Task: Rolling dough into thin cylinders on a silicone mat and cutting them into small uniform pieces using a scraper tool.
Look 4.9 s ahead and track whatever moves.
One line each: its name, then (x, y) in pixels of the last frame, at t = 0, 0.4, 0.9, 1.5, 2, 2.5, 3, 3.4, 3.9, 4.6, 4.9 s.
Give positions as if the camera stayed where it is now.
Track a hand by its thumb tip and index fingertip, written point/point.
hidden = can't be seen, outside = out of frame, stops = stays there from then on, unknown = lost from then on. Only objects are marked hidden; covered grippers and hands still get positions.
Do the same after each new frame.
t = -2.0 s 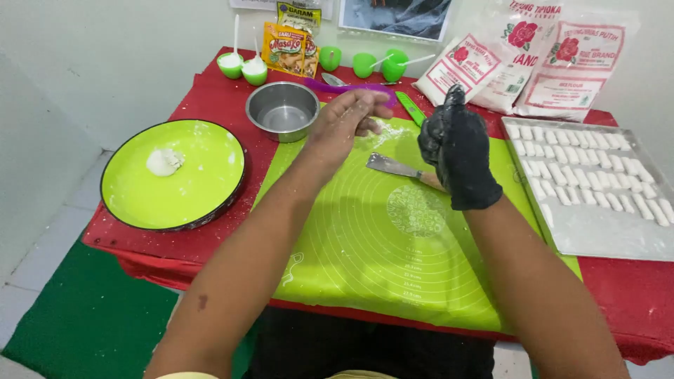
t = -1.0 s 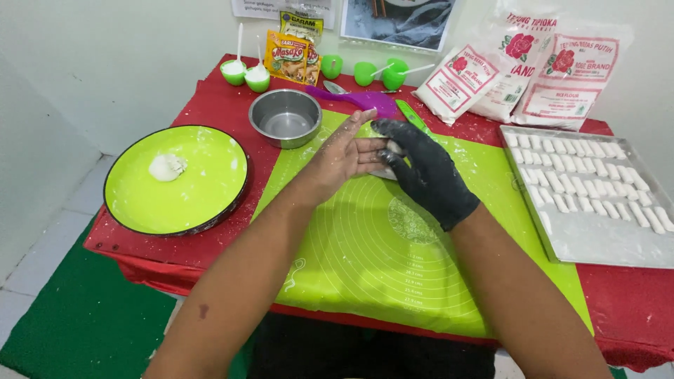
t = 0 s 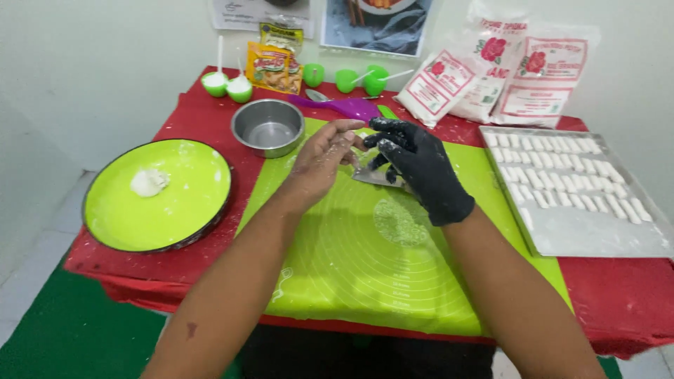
metal scraper with wooden handle: (394, 182) (394, 182) (394, 182) (401, 183) (441, 155) (431, 166) stops
white dough piece: hidden hidden hidden hidden hidden (387, 164) (376, 191) (377, 194) hidden hidden hidden
left hand: (345, 134)/(359, 120) (350, 136)/(364, 124) (347, 135)/(358, 117) (345, 133)/(355, 116) (344, 134)/(353, 117) (342, 130)/(351, 115) (340, 129)/(350, 113) (341, 131)/(352, 114) (335, 233)/(330, 193) (331, 241)/(309, 202) (329, 238)/(308, 198)
right hand: (377, 145)/(374, 125) (385, 145)/(377, 138) (398, 120)/(398, 149) (400, 188)/(407, 182) (444, 160)/(456, 157) (374, 169)/(372, 170) (366, 199)/(364, 188) (371, 203)/(364, 191) (371, 230)/(355, 198) (366, 251)/(356, 205) (318, 178)/(305, 147)

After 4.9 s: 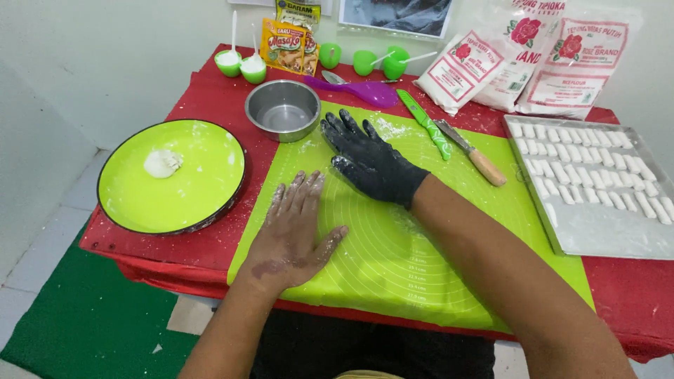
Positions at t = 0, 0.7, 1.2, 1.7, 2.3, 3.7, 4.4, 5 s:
white dough piece: hidden (433, 231) (381, 187) hidden hidden hidden (410, 218) hidden
right hand: (335, 162)/(322, 130) (429, 265)/(421, 202) (342, 135)/(330, 110) (409, 275)/(393, 215) (346, 193)/(339, 153) (330, 169)/(321, 132) (421, 299)/(405, 243) (335, 173)/(330, 140)

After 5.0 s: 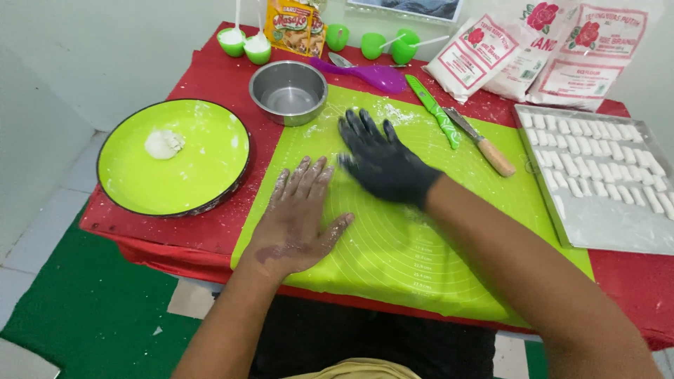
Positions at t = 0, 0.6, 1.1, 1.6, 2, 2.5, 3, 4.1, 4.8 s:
white dough piece: hidden hidden (403, 223) (374, 172) (420, 193) (396, 216) (381, 172) (385, 196) (393, 209)
right hand: (342, 160)/(337, 125) (391, 258)/(381, 199) (384, 240)/(376, 184) (336, 113)/(335, 82) (403, 286)/(390, 221) (379, 223)/(364, 175) (357, 111)/(339, 85) (358, 169)/(341, 125) (403, 254)/(380, 194)

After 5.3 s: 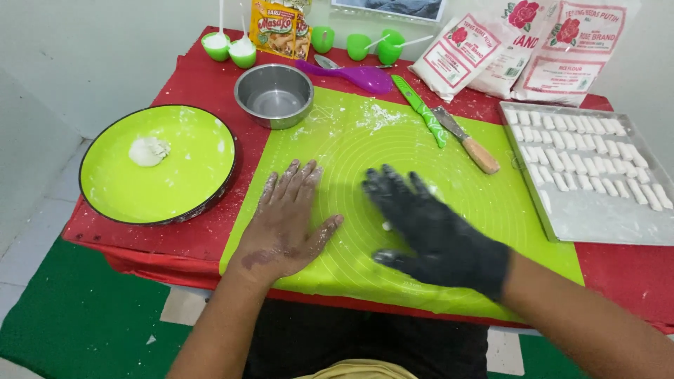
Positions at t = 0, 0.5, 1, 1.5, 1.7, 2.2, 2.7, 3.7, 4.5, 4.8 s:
metal scraper with wooden handle: (467, 139) (467, 139) (467, 139) (467, 139) (467, 139) (467, 139) (467, 139) (467, 139) (517, 112) (478, 126)
white dough piece: (388, 225) (359, 179) (413, 181) (400, 199) (400, 204) (413, 213) (391, 192) (398, 195) stops
left hand: (340, 216)/(320, 169) (322, 203)/(299, 156) (331, 211)/(305, 160) (336, 213)/(310, 165) (334, 212)/(312, 166) (336, 215)/(315, 171) (335, 212)/(318, 171) (339, 216)/(324, 178) (410, 134)/(401, 109) (385, 145)/(394, 135)
right hand: (375, 257)/(363, 186) (306, 130)/(311, 98) (362, 266)/(358, 198) (383, 218)/(369, 156) (389, 230)/(373, 172) (412, 247)/(394, 170) (351, 155)/(339, 112) (445, 140)/(451, 103) (532, 98)/(551, 88) (466, 142)/(476, 138)

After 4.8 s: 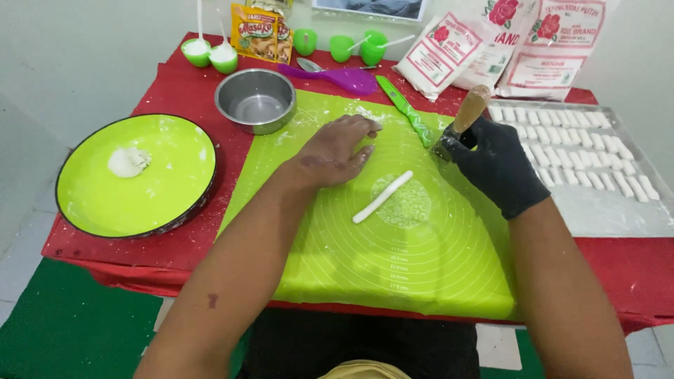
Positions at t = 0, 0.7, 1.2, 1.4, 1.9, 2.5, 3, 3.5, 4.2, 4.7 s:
metal scraper with wooden handle: (459, 125) (476, 114) (440, 131) (434, 133) (436, 135) (427, 141) (472, 118) (430, 144) (376, 189) (367, 195)
right hand: (449, 141)/(459, 137) (454, 126)/(464, 127) (430, 136)/(437, 143) (425, 140)/(434, 141) (421, 139)/(433, 140) (415, 150)/(429, 148) (449, 121)/(459, 124) (413, 149)/(416, 137) (367, 193)/(378, 195) (357, 205)/(372, 197)

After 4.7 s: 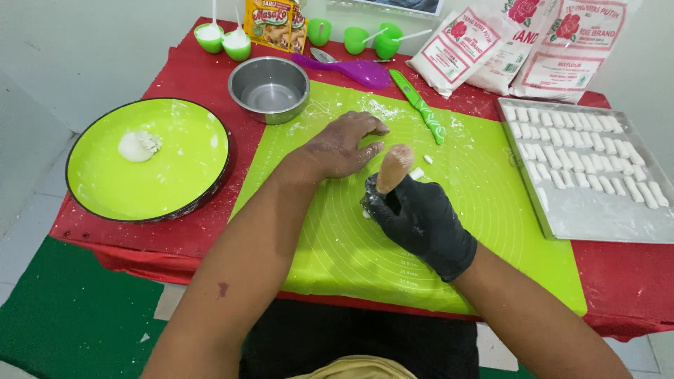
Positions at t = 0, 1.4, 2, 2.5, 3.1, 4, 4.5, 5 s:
metal scraper with wooden handle: (382, 188) (413, 169) (406, 173) (454, 141) (433, 152) (481, 126) (491, 116) (472, 159)
right hand: (370, 198)/(385, 192) (397, 171)/(411, 177) (391, 177)/(404, 183) (427, 146)/(439, 150) (418, 151)/(427, 159) (451, 126)/(458, 142) (471, 119)/(474, 128) (459, 159)/(472, 165)

